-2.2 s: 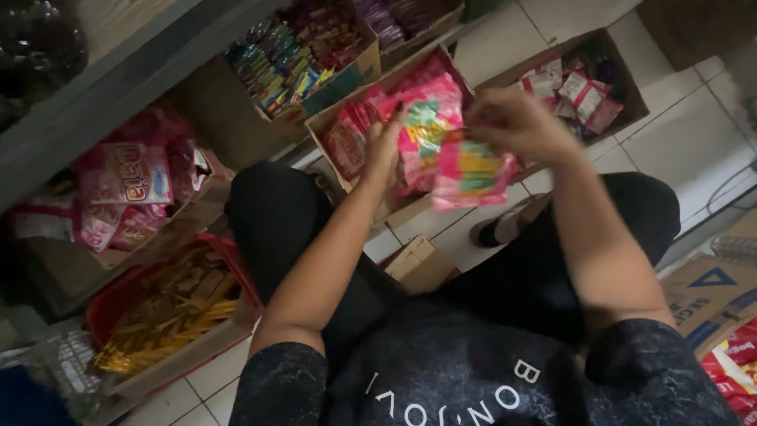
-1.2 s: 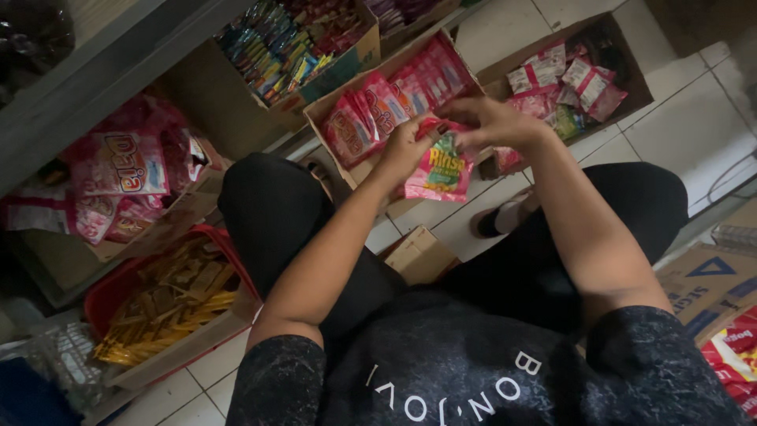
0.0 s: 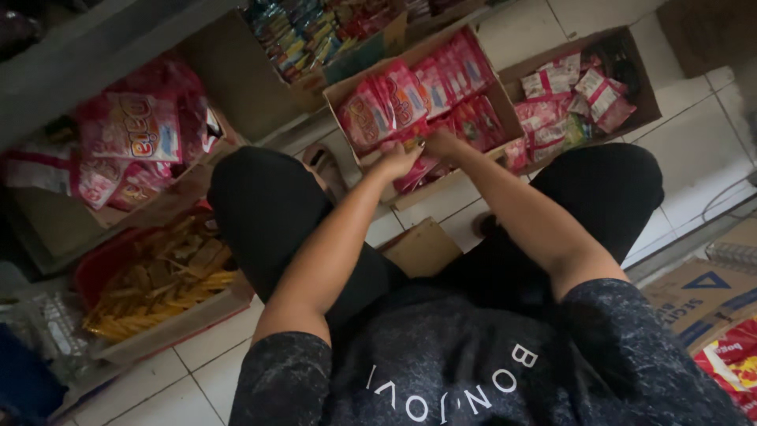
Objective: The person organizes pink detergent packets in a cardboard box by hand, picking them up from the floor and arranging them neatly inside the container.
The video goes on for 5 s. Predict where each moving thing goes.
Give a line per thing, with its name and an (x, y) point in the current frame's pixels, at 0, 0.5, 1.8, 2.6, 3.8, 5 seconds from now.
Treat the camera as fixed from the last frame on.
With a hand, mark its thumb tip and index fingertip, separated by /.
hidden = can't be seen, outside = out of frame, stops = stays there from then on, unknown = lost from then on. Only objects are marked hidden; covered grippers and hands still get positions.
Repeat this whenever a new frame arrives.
pink and green Rinso detergent packets: (416, 169) (409, 155) (431, 153) (432, 150) (427, 166) (427, 166)
bunch of pink Daia detergent packets: (541, 118) (541, 118) (541, 118) (541, 118) (541, 118) (553, 128)
left hand: (424, 144)/(399, 142) (419, 137)/(402, 142) (434, 138)/(429, 139) (459, 175)/(449, 148) (513, 177)/(527, 132) (517, 173)/(526, 127)
right hand: (416, 149)/(420, 145) (407, 159)/(412, 156) (442, 137)/(459, 127) (468, 165)/(481, 147) (556, 150)/(563, 137) (534, 145)/(533, 140)

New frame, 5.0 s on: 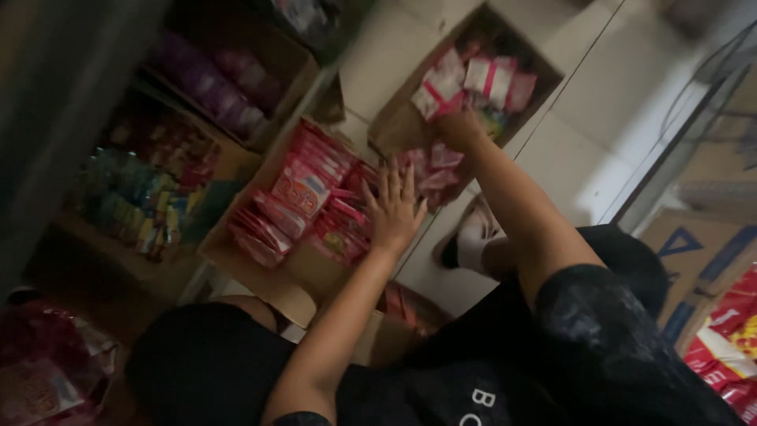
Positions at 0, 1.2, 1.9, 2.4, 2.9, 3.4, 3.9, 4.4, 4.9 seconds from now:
bunch of pink Daia detergent packets: (447, 116) (394, 221) (375, 207) (300, 199) (232, 248) (205, 281) (207, 286) (218, 264) (243, 210)
single pink Daia detergent packet: hidden hidden hidden (387, 171) (377, 249) (352, 244) (292, 248) (287, 197) (293, 198)
left hand: (428, 201)/(408, 163) (381, 229)/(367, 204) (349, 206)/(355, 188) (275, 208)/(289, 205) (203, 272)/(182, 260) (174, 310)/(169, 300) (184, 313)/(182, 310) (192, 291)/(173, 284) (221, 253)/(210, 260)
right hand: (443, 136)/(439, 131) (411, 209)/(402, 199) (391, 193)/(376, 181) (411, 158)/(401, 145) (397, 216)/(378, 234) (376, 219)/(356, 238) (297, 218)/(271, 226) (302, 214)/(302, 196) (316, 211)/(312, 187)

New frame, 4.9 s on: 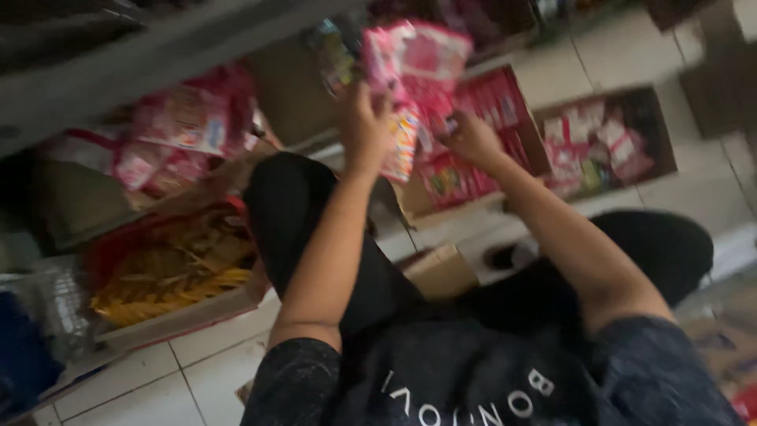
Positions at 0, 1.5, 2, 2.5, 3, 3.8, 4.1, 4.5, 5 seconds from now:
bunch of pink Daia detergent packets: (408, 85) (491, 137) (501, 139) (512, 152) (512, 149) (485, 165) (484, 163) (484, 165) (484, 137)
left hand: (394, 88)/(374, 89) (435, 126)/(436, 106) (466, 149)/(468, 135) (475, 154)/(479, 146) (467, 151)/(480, 141) (478, 162)/(460, 144) (476, 157)/(463, 139) (461, 145)/(464, 139) (458, 130)/(476, 107)
right hand: (440, 139)/(450, 121) (516, 144)/(515, 124) (558, 121)/(546, 100) (548, 128)/(541, 111) (537, 132)/(541, 107) (510, 153)/(516, 139) (517, 150)/(521, 138) (521, 138)/(523, 130) (513, 141)/(510, 136)

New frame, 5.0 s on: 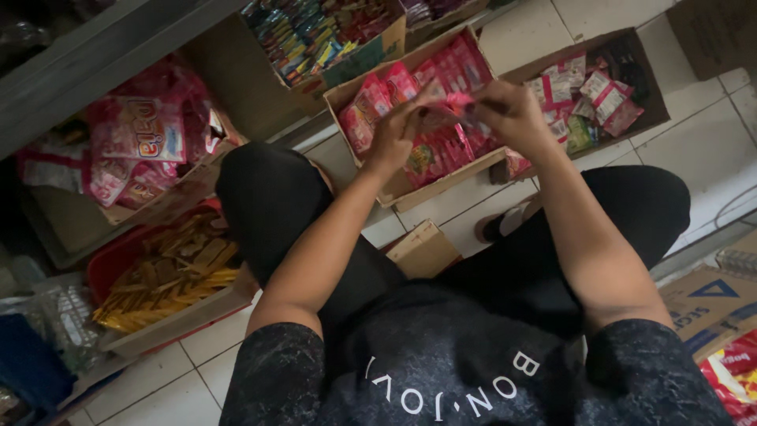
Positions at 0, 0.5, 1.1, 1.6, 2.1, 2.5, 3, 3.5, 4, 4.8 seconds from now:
bunch of pink Daia detergent packets: (445, 111) (439, 126) (430, 129) (385, 109) (394, 121) (374, 127) (378, 129) (383, 129) (381, 121) (393, 104)
left hand: (417, 109)/(431, 82) (421, 108)/(426, 101) (425, 117)/(401, 92) (386, 121)/(370, 120) (384, 116)/(363, 122) (384, 130)/(360, 112) (388, 135)/(363, 120) (385, 139)/(363, 115) (395, 132)/(364, 113) (398, 112)/(386, 129)
right hand: (475, 110)/(471, 105) (458, 113)/(454, 119) (428, 142)/(417, 128) (387, 131)/(392, 122) (414, 119)/(414, 109) (382, 149)/(376, 140) (380, 149)/(382, 145) (423, 125)/(435, 108) (413, 122)/(419, 117) (425, 90)/(433, 58)

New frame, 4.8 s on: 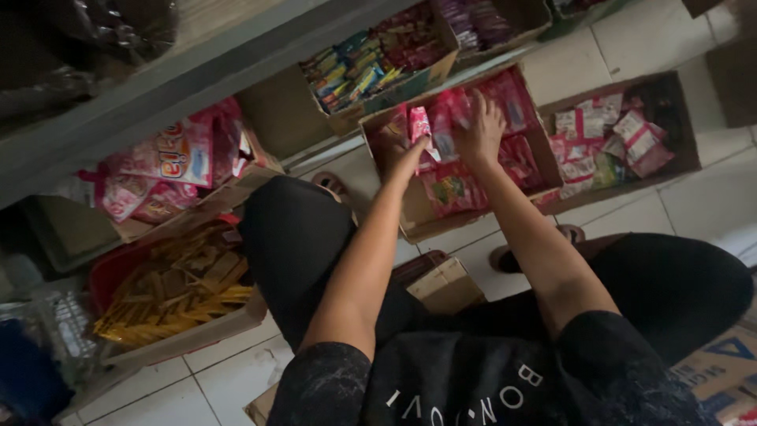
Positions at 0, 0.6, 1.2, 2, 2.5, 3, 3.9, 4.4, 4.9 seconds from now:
bunch of pink Daia detergent packets: (421, 130) (416, 132) (412, 147) (410, 150) (413, 153) (417, 142) stops
bunch of pink Daia detergent packets: hidden hidden hidden hidden hidden hidden (569, 221) (569, 221) (570, 189)
left hand: (426, 140)/(411, 153) (416, 130)/(390, 122) (409, 134)/(399, 129) (401, 132)/(392, 130) (394, 143)/(383, 123) (400, 146)/(388, 129) (473, 180)/(472, 160) (492, 220)/(506, 187) (522, 208)/(528, 167)
right hand: (458, 123)/(471, 94) (404, 159)/(403, 146) (411, 146)/(404, 146) (433, 156)/(428, 152) (435, 146)/(442, 118) (426, 159)/(430, 153) (586, 211)/(587, 196) (587, 208)/(590, 201) (543, 211)/(554, 187)

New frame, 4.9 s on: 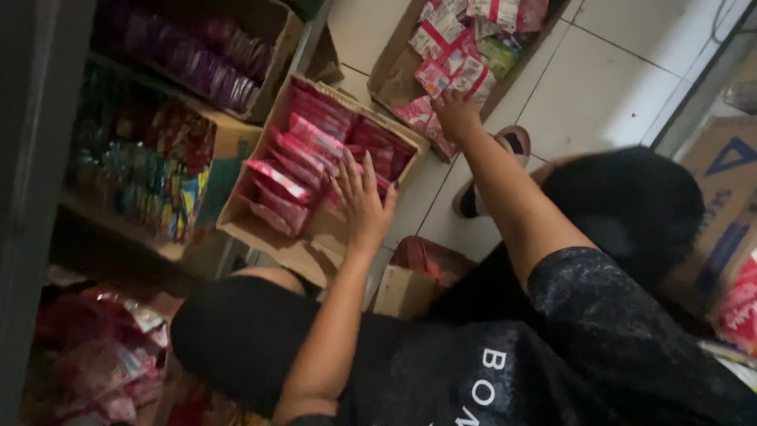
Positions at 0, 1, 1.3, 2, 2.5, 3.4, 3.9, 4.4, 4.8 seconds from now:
bunch of pink Daia detergent packets: (447, 89) (442, 77) (439, 51) (364, 180) (352, 161) (360, 183) (312, 194) (324, 177) (334, 170)
left hand: (395, 186)/(364, 154) (386, 183)/(356, 151) (386, 188)/(358, 160) (332, 222)/(333, 197) (320, 219)/(310, 200) (340, 214)/(333, 184) (300, 224)/(289, 196) (326, 210)/(303, 190) (321, 205)/(321, 180)
right hand: (446, 126)/(434, 99) (443, 92)/(447, 72) (455, 40)/(460, 31) (375, 138)/(352, 133) (405, 110)/(388, 102) (380, 186)/(367, 165) (391, 142)/(355, 150) (400, 168)/(375, 161) (378, 221)/(349, 224)

